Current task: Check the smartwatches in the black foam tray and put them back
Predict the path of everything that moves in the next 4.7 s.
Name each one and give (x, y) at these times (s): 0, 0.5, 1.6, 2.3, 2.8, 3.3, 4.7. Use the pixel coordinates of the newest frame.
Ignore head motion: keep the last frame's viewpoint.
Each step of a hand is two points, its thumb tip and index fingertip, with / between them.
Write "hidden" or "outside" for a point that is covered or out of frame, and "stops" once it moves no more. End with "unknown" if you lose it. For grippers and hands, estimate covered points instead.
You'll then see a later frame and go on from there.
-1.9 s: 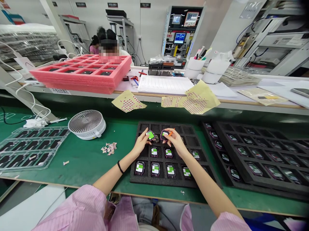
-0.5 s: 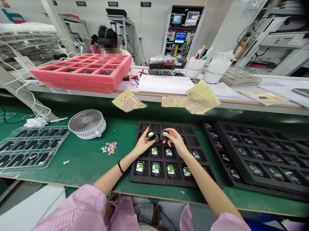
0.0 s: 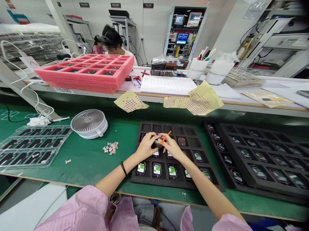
orange stick tool: (165, 138) (165, 142) (166, 142) (166, 142) (180, 136) (179, 139) (179, 140)
right hand: (159, 140)/(158, 135) (159, 144)/(155, 139) (157, 147)/(155, 138) (159, 145)/(155, 139) (184, 130)/(172, 137) (179, 134)/(170, 140) (175, 135)/(168, 140)

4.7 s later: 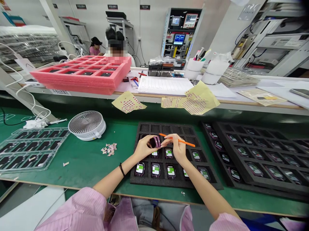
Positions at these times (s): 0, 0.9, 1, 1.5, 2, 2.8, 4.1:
orange stick tool: (177, 140) (170, 140) (169, 140) (172, 138) (189, 132) (198, 141) (172, 151)
purple smartwatch: (153, 142) (153, 141) (153, 141) (152, 137) (148, 135) (144, 150) hidden
purple smartwatch: (158, 141) (158, 140) (158, 140) (162, 138) (180, 132) (192, 141) (192, 142)
left hand: (159, 148)/(158, 137) (160, 147)/(158, 134) (160, 147)/(158, 134) (157, 142)/(152, 132) (152, 141)/(148, 132) (148, 151)/(149, 148) (157, 149)/(159, 150)
right hand: (173, 135)/(166, 140) (160, 141)/(168, 141) (160, 141)/(168, 140) (163, 137)/(171, 139) (180, 131)/(187, 136) (191, 136)/(198, 142) (166, 147)/(166, 150)

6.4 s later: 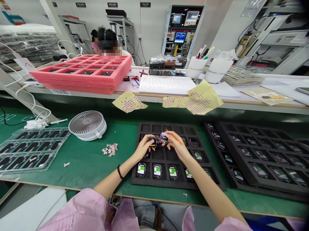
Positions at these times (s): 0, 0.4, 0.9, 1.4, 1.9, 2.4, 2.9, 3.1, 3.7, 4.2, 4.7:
left hand: (154, 140)/(154, 137) (155, 141)/(154, 136) (158, 146)/(155, 134) (156, 143)/(154, 134) (154, 140)/(155, 135) (153, 139)/(154, 133) (153, 139)/(154, 134) (152, 138)/(154, 135) (152, 138)/(155, 136) (153, 140)/(153, 134) (155, 140)/(154, 137)

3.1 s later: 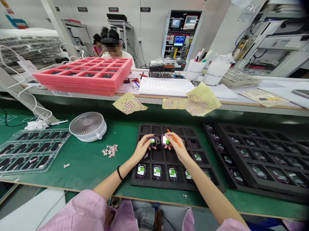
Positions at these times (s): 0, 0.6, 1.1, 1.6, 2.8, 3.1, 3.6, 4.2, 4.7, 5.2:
right hand: (166, 136)/(165, 136) (164, 138)/(164, 136) (165, 137)/(165, 135) (166, 136)/(165, 135) (165, 136)/(165, 135) (168, 135)/(165, 135) (162, 141)/(164, 132) (167, 135)/(167, 135) (163, 140)/(167, 133) (169, 134)/(169, 136)

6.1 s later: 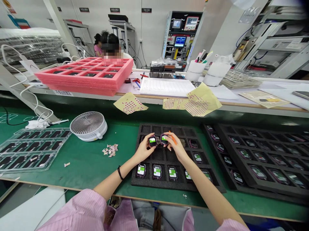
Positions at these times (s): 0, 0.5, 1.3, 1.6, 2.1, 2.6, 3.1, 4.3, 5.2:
orange stick tool: (173, 139) (165, 143) (168, 145) (167, 146) (167, 143) (180, 145) (178, 146) (166, 143) (168, 143)
purple smartwatch: (153, 141) (154, 145) (153, 149) (153, 149) (152, 148) (154, 145) (153, 145) (152, 146) (152, 143)
purple smartwatch: (164, 139) (159, 141) (159, 146) (158, 147) (158, 146) (158, 144) (157, 144) (158, 143) (157, 140)
left hand: (157, 147)/(155, 134) (154, 149)/(158, 140) (158, 152)/(161, 141) (158, 153)/(161, 141) (158, 151)/(159, 140) (158, 150)/(158, 138) (158, 149)/(158, 139) (157, 149)/(158, 139) (156, 147)/(160, 144)
right hand: (165, 137)/(164, 135) (157, 145)/(156, 138) (160, 149)/(156, 142) (158, 149)/(156, 143) (160, 140)/(156, 137) (178, 136)/(169, 147) (176, 137)/(167, 148) (155, 148)/(164, 146) (158, 143)/(167, 145)

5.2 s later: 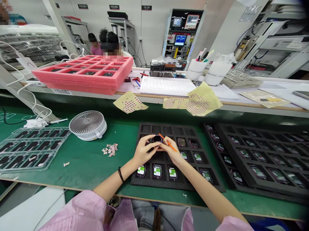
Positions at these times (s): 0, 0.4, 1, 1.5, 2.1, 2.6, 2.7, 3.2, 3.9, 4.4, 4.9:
orange stick tool: (168, 143) (168, 143) (172, 140) (177, 139) (207, 147) (207, 151) (204, 152) (211, 154) (173, 136) stops
purple smartwatch: (152, 142) (151, 144) (151, 138) (158, 151) stops
purple smartwatch: (157, 140) (157, 141) (163, 138) (168, 142) (157, 154) stops
purple smartwatch: (183, 156) (183, 156) (183, 156) (183, 156) (183, 156) (184, 154) (184, 155) (179, 144) (155, 140) stops
purple smartwatch: (197, 157) (197, 157) (197, 157) (197, 157) (197, 157) (197, 155) (197, 155) (200, 153) (167, 137) stops
left hand: (156, 146)/(160, 143) (158, 147)/(156, 136) (153, 142)/(150, 133) (158, 156)/(160, 147) (172, 155)/(171, 153) (184, 160)/(185, 152) (184, 160)/(185, 153) (183, 152)/(176, 140) (157, 139)/(156, 133) (156, 142)/(156, 133) (156, 138)/(157, 135)
right hand: (158, 143)/(167, 145) (160, 142)/(167, 145) (163, 139)/(171, 144) (166, 139)/(175, 144) (195, 145)/(198, 151) (198, 150)/(197, 151) (199, 150)/(196, 151) (202, 147)/(196, 147) (163, 140)/(163, 132) (164, 139)/(164, 131) (166, 137)/(163, 132)

